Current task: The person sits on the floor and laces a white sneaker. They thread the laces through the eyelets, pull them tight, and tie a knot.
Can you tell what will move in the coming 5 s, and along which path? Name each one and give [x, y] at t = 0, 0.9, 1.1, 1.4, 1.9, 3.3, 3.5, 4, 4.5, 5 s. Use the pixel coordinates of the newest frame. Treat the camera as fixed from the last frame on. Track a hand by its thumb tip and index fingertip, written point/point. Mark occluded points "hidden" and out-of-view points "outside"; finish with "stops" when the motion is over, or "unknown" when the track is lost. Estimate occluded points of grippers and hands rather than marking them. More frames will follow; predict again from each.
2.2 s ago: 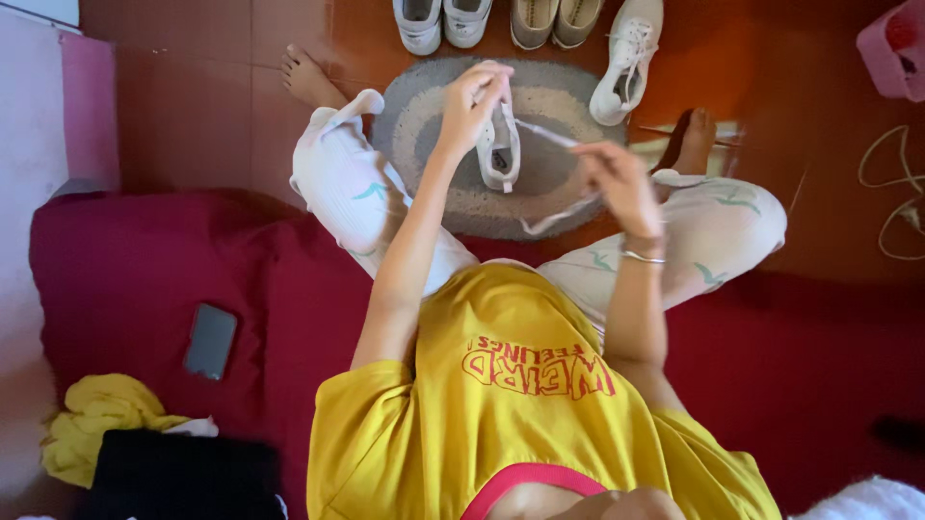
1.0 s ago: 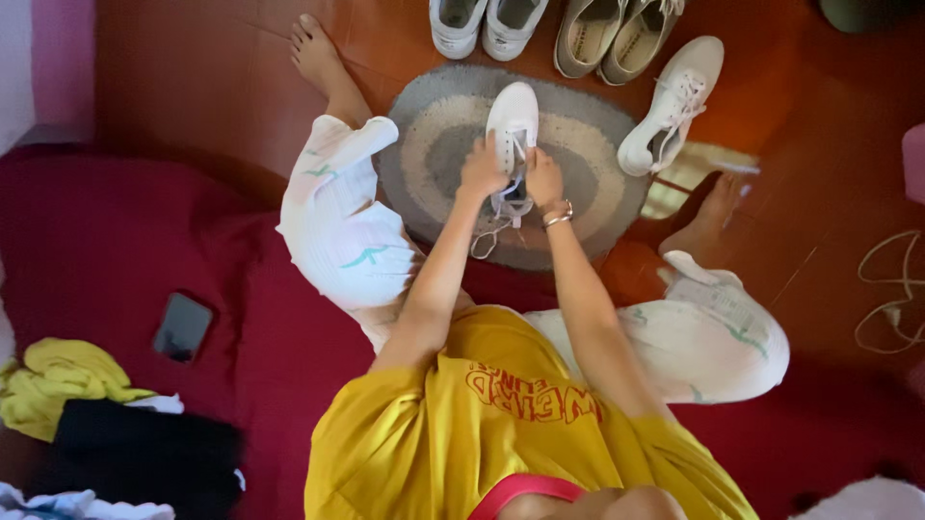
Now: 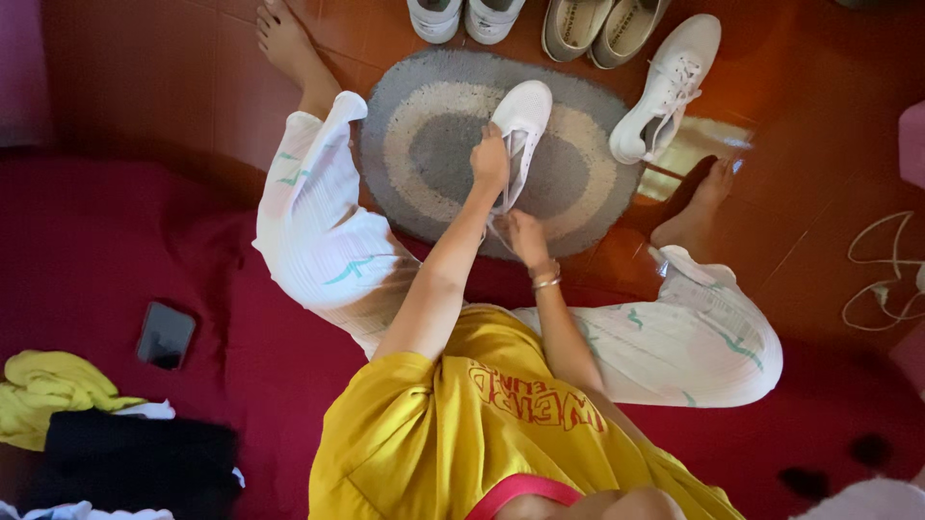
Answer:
white sneaker: [519, 137] [518, 113] [518, 118] [518, 118] [518, 118] [518, 118] [518, 118] [510, 100] [508, 99] [516, 103]
white shoelace: [504, 202] [517, 197] [511, 194] [502, 188] [497, 220] [510, 195] [517, 172] [509, 163] [512, 172] [513, 176]
left hand: [499, 139]/[490, 118] [507, 115]/[496, 94] [505, 152]/[512, 156] [492, 218]/[506, 223] [487, 287]/[497, 289] [537, 300]/[533, 291] [504, 159]/[507, 131] [500, 122]/[483, 86] [494, 122]/[482, 86] [500, 128]/[490, 87]
right hand: [510, 214]/[509, 218] [517, 230]/[516, 233] [510, 251]/[505, 253] [514, 270]/[511, 262] [506, 221]/[513, 217] [518, 158]/[513, 161] [531, 147]/[521, 155] [517, 171]/[510, 184] [516, 204]/[508, 219] [513, 219]/[507, 232]

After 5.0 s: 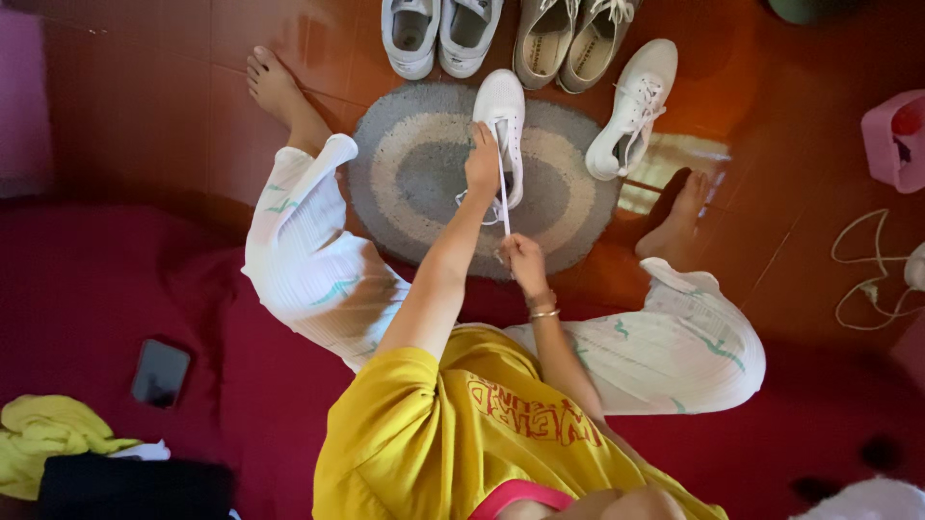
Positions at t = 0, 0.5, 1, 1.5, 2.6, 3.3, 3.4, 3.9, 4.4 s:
white sneaker: [502, 133] [505, 140] [502, 155] stops
white shoelace: [503, 199] [482, 215] [477, 216] [472, 216] [483, 209] [463, 188] [462, 189] [487, 178] [459, 171]
left hand: [489, 157]/[477, 120] [497, 126]/[502, 122] [501, 134]/[506, 133] [503, 139]/[502, 138] [501, 142]/[507, 122] [497, 135]/[482, 117] [497, 135]/[480, 115] [499, 141]/[492, 104] [503, 141]/[501, 127]
right hand: [506, 240]/[500, 252] [523, 149]/[532, 133] [520, 170]/[527, 158] [519, 154]/[524, 142] [513, 152]/[516, 145] [506, 153]/[508, 155] [507, 153]/[509, 148] [506, 150]/[508, 148] [507, 145]/[510, 149]

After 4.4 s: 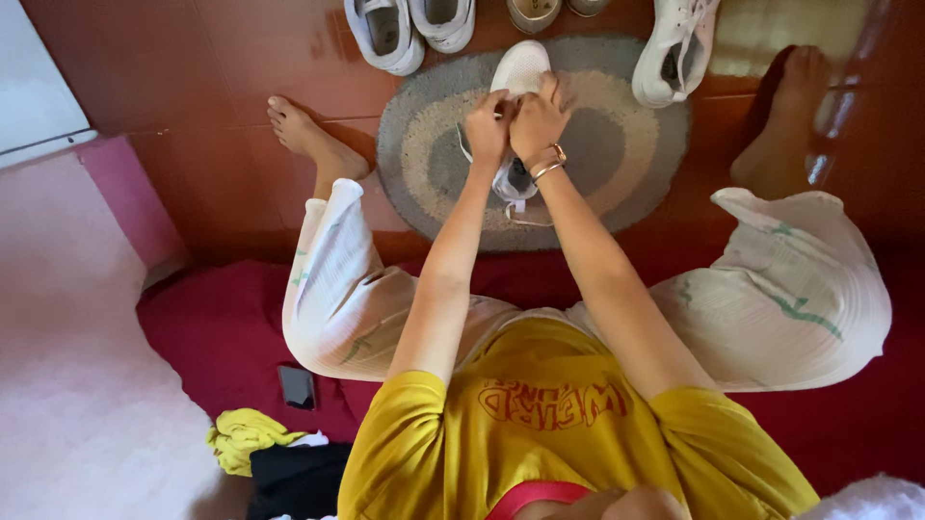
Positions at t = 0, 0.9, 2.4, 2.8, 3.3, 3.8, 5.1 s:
white sneaker: [517, 118] [522, 104] [522, 129] [512, 133] [515, 128] [510, 121] [492, 253]
white shoelace: [471, 152] [489, 149] [514, 215] [498, 249] [473, 306] [446, 337] [555, 207]
left hand: [510, 101]/[503, 87] [512, 141]/[503, 122] [510, 262]/[523, 257] [493, 305]/[505, 301] [471, 357]/[473, 351] [438, 382]/[454, 376] [484, 159]/[429, 112]
right hand: [516, 104]/[523, 105] [513, 123]/[517, 121] [508, 166]/[502, 143] [536, 159]/[529, 146] [526, 133]/[531, 95] [508, 120]/[514, 69] [620, 102]/[586, 99]

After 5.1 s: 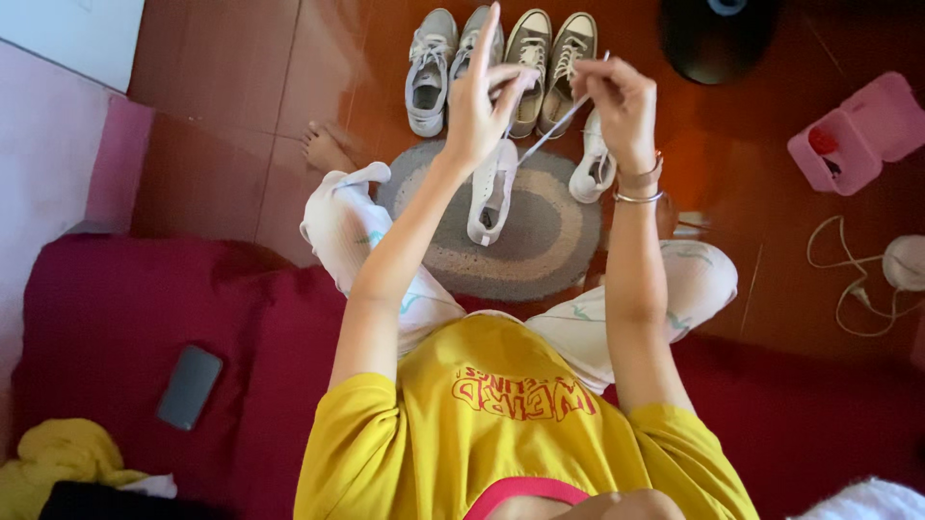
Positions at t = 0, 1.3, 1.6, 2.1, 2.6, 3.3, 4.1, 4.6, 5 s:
white shoelace: [546, 134] [511, 231] [502, 244] [507, 227] [496, 225] [493, 199] [517, 203] [501, 196] [505, 183]
left hand: [521, 81]/[506, 40] [508, 274]/[516, 271] [527, 293]/[529, 289] [545, 291]/[543, 295] [498, 193]/[501, 152] [491, 183]/[498, 157] [485, 203]/[482, 195] [485, 193]/[477, 189] [478, 192]/[479, 189]
right hand: [586, 78]/[572, 69] [539, 293]/[532, 287] [539, 295]/[552, 268] [536, 276]/[529, 264] [489, 287]/[486, 276] [487, 297]/[476, 284] [539, 187]/[530, 185] [503, 184]/[500, 180] [498, 189]/[497, 183]

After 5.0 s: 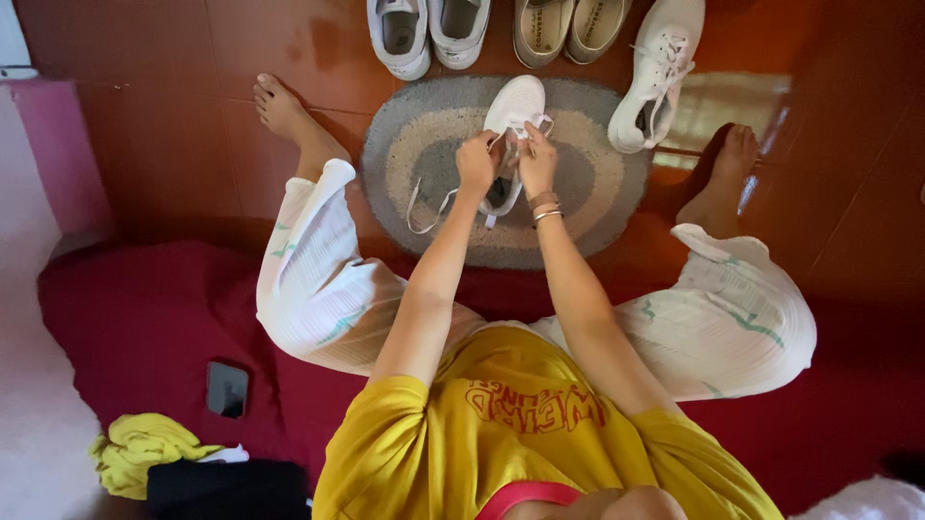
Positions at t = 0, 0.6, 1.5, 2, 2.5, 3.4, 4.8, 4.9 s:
white sneaker: [510, 139] [510, 137] [512, 134] [513, 142] [512, 145] [539, 185] [525, 183] [526, 181]
white shoelace: [529, 130] [524, 128] [536, 125] [522, 137] [516, 150] [470, 206] [431, 202] [431, 199]
left hand: [495, 142]/[496, 137] [495, 139]/[498, 134] [499, 145]/[496, 125] [492, 138]/[494, 134] [479, 143]/[480, 145] [422, 228]/[428, 227] [511, 176]/[516, 167] [510, 174]/[514, 170]
right hand: [520, 140]/[519, 129] [517, 138]/[518, 137] [512, 133]/[513, 132] [509, 148]/[515, 141] [491, 189]/[506, 185] [532, 199]/[538, 202] [530, 175]/[523, 164] [528, 173]/[523, 166]

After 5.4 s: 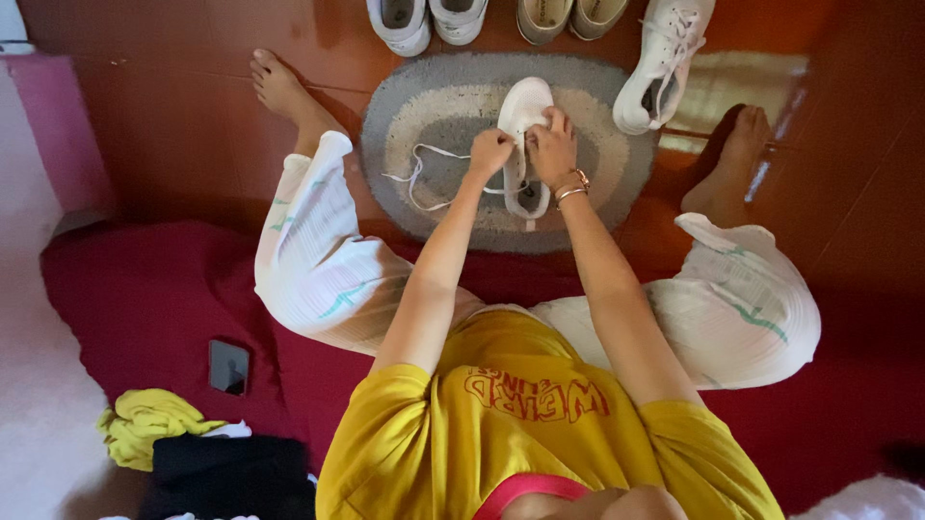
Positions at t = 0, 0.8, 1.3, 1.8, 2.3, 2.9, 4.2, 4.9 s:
white shoelace: [429, 168] [432, 166] [433, 166] [433, 164] [435, 165] [491, 211] [451, 195] [487, 182]
left hand: [516, 137]/[514, 136] [516, 140]/[517, 132] [518, 146]/[511, 133] [518, 146]/[516, 138] [523, 152]/[509, 162] [480, 199]/[474, 212] [341, 184]/[350, 157] [340, 195]/[313, 183]
right hand: [530, 145]/[530, 140] [533, 140]/[534, 131] [531, 140]/[530, 134] [531, 145]/[530, 136] [535, 143]/[534, 135] [547, 196]/[551, 184] [626, 178]/[628, 164] [564, 369]/[558, 359]

